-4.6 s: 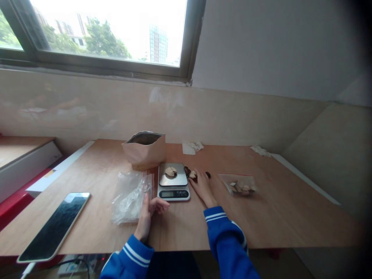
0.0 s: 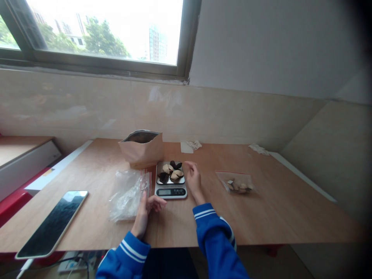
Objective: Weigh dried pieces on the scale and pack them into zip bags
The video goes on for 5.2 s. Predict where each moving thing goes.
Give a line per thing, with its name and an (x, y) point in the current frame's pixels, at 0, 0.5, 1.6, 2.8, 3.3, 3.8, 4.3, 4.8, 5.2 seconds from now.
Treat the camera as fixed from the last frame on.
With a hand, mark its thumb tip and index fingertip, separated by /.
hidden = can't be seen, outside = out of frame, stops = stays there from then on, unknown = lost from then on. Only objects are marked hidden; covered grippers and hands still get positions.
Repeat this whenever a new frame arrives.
dark curled dried peel piece: (176, 165) (176, 165) (176, 165) (195, 164) (196, 166) (196, 166) (197, 167) (195, 166) (198, 170)
small brown dried peel piece: hidden hidden hidden hidden hidden (153, 123) (178, 164) stops
left hand: (147, 193)/(165, 206) (149, 194)/(166, 207) (148, 129)/(147, 135) unknown
right hand: (190, 169)/(186, 164) (195, 174)/(189, 170) (183, 169)/(182, 165) (198, 164)/(196, 166) (199, 165)/(197, 168) (200, 165)/(198, 168) (201, 166)/(199, 168) (201, 167)/(199, 169) (202, 170)/(200, 170)

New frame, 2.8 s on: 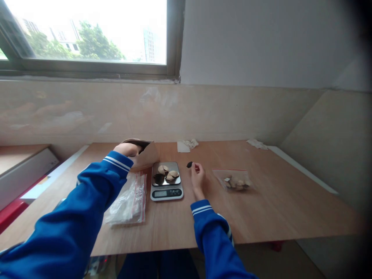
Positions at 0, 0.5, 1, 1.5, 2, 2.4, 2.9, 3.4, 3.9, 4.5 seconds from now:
dark curled dried peel piece: (190, 164) (191, 166) (191, 166) (192, 166) (191, 166) (194, 169) (187, 177) hidden hidden hidden
small brown dried peel piece: hidden hidden (141, 126) (172, 165) stops
right hand: (193, 164)/(192, 166) (195, 165)/(193, 168) (195, 165)/(194, 168) (197, 165)/(195, 168) (196, 167)/(195, 168) (197, 169)/(196, 170) (197, 170)/(196, 169) (176, 174)/(177, 167) (171, 179)/(173, 171) (169, 180)/(172, 170)

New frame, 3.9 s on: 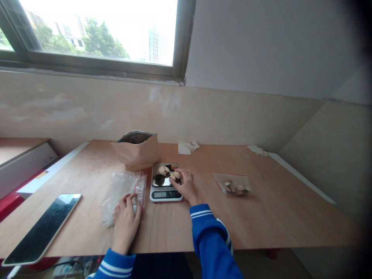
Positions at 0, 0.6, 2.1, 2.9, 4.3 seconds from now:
dark cupped dried peel piece: (159, 180) (159, 180) (149, 197) (148, 197) (195, 175)
dark curled dried peel piece: hidden hidden (196, 171) (156, 177) (160, 177)
left hand: (138, 203)/(136, 196) (139, 197)/(140, 191) (141, 205)/(144, 202) (139, 207)/(142, 203) (142, 200)/(141, 191)
right hand: (172, 180)/(174, 172) (170, 181)/(173, 171) (193, 172)/(193, 167) (159, 183)/(150, 176) (196, 180)/(198, 168)

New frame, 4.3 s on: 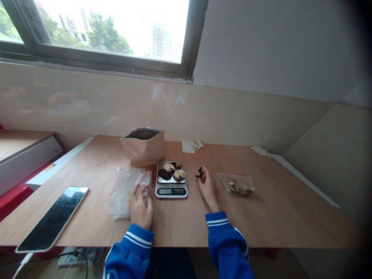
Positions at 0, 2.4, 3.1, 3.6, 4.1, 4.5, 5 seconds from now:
dark curled dried peel piece: (165, 174) (165, 174) (165, 181) (207, 166) (207, 175) (205, 175) hidden
tan and dark dried peel piece: hidden (146, 139) (161, 173) (160, 175) (163, 177) stops
left hand: (148, 195)/(147, 186) (148, 138)/(151, 137) (157, 177)/(159, 168) (156, 174)/(161, 171) (156, 181)/(166, 176) (138, 190)/(141, 182) (139, 191)/(143, 184)
right hand: (200, 178)/(203, 166) (187, 177)/(182, 173) (163, 181)/(164, 176) (206, 170)/(208, 168) (208, 177)/(209, 175) (206, 176)/(205, 172) (200, 176)/(199, 172)

